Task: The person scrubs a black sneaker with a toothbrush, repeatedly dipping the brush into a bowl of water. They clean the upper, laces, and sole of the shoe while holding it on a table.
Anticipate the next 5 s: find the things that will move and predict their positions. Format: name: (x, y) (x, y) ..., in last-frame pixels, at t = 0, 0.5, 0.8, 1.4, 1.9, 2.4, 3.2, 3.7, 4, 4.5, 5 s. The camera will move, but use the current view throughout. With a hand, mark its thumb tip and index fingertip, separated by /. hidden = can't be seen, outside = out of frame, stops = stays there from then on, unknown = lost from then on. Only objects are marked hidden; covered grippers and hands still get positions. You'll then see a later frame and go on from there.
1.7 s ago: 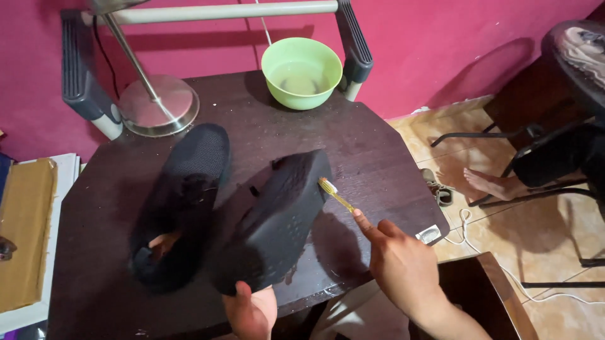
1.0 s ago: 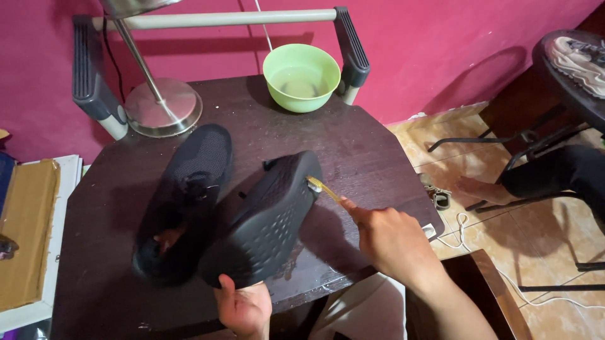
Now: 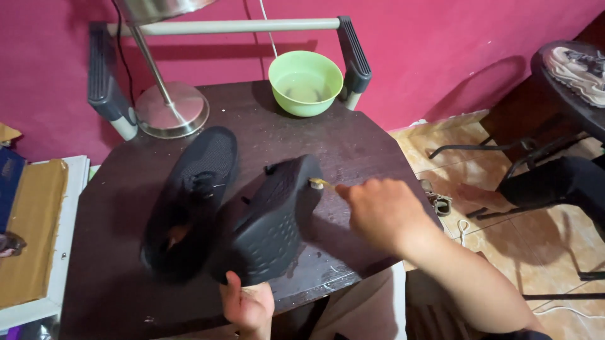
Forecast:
black sneaker: (269, 222) (265, 218) (271, 215) (271, 211) (270, 212) (270, 218) (312, 185) (301, 179) (298, 181) (287, 194) (286, 196)
yellow toothbrush: (330, 186) (367, 192) (290, 249) (360, 185) (318, 208) (346, 194) (363, 214) (369, 163) (343, 127) (333, 210) (319, 234)
left hand: (226, 274)/(223, 241) (212, 271)/(215, 237) (215, 269)/(217, 237) (216, 267)/(220, 235) (219, 264)/(222, 234) (237, 274)/(214, 239) (315, 160)/(318, 136) (320, 176)/(279, 135) (294, 155)/(284, 147) (288, 169)/(293, 161) (286, 176)/(291, 163)
right hand: (349, 209)/(342, 194) (387, 224)/(379, 200) (344, 266)/(328, 255) (373, 226)/(366, 197) (344, 249)/(330, 222) (353, 241)/(354, 214) (377, 245)/(375, 221) (391, 194)/(381, 174) (368, 147)/(355, 133) (380, 219)/(356, 204) (366, 233)/(363, 231)

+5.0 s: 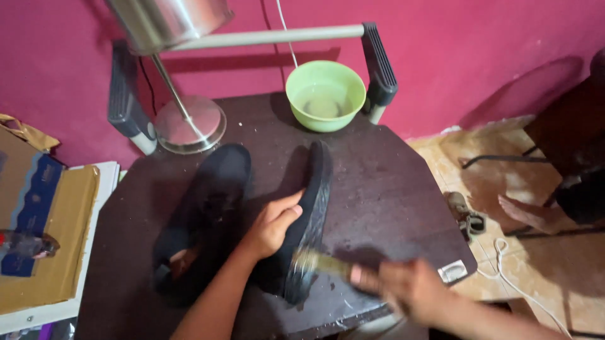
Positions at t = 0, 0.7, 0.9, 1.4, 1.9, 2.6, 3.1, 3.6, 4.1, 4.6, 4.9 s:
yellow toothbrush: (334, 266) (334, 273) (339, 259) (332, 280) (336, 266) (350, 231) (360, 215) (350, 240) (332, 270) (342, 259) (356, 213)
right hand: (386, 269)/(382, 268) (381, 275)/(363, 261) (389, 271)/(381, 276) (384, 275)/(371, 265) (386, 290)/(358, 273) (401, 240)/(382, 229) (398, 259)/(397, 267) (400, 255)/(372, 240) (400, 253)/(397, 250) (391, 271)/(364, 267) (392, 260)/(367, 250)

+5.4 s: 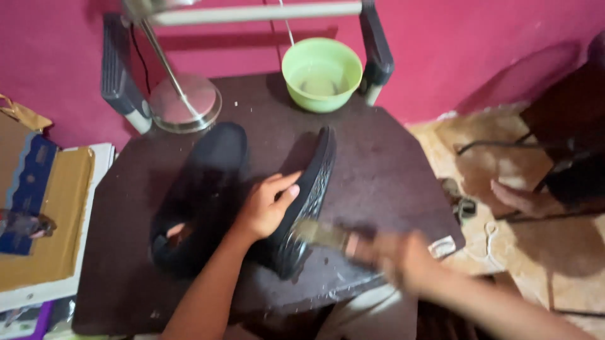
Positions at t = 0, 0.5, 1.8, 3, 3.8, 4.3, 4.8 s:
yellow toothbrush: (333, 237) (324, 244) (329, 237) (333, 240) (327, 239) (344, 219) (350, 196)
right hand: (386, 247)/(367, 234) (375, 248)/(360, 241) (382, 238)/(379, 234) (377, 251)/(350, 246) (379, 247)/(365, 235) (381, 253)/(356, 240) (383, 239)/(362, 227)

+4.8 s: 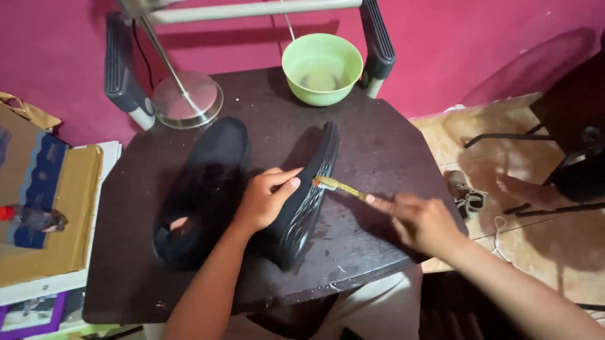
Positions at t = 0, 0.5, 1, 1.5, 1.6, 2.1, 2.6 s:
yellow toothbrush: (349, 190) (335, 233) (337, 226) (352, 189) (325, 255) (335, 231) (351, 191)
right hand: (382, 233)/(361, 221) (387, 238)/(385, 239) (382, 250)/(356, 239) (393, 232)/(394, 230) (391, 235)/(379, 229) (380, 244)/(356, 232) (373, 236)/(382, 246)

